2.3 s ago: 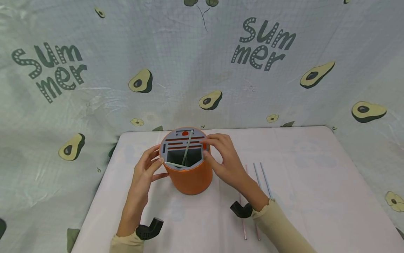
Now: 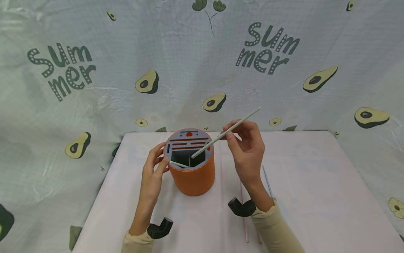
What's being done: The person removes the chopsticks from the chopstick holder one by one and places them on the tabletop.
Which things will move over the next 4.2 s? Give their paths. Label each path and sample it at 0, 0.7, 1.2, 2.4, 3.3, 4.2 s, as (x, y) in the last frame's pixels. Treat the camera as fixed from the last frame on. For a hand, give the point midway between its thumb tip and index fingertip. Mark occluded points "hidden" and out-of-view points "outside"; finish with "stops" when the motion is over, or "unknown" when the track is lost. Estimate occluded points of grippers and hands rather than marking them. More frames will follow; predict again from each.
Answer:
pale green chopstick: (225, 133) (255, 137) (269, 159) (281, 197) stops
right hand: (227, 128) (262, 129) (270, 147) (277, 184) (275, 176) (232, 166)

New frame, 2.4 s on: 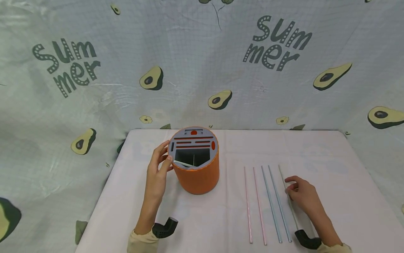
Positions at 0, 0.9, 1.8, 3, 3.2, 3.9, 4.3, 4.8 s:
pale green chopstick: (185, 164) (185, 164) (185, 164) (186, 164) (187, 163) (209, 160) (238, 154) (273, 151)
right hand: (284, 185) (281, 176) (237, 166) (186, 167) (186, 165) (204, 160) (234, 152) (268, 151)

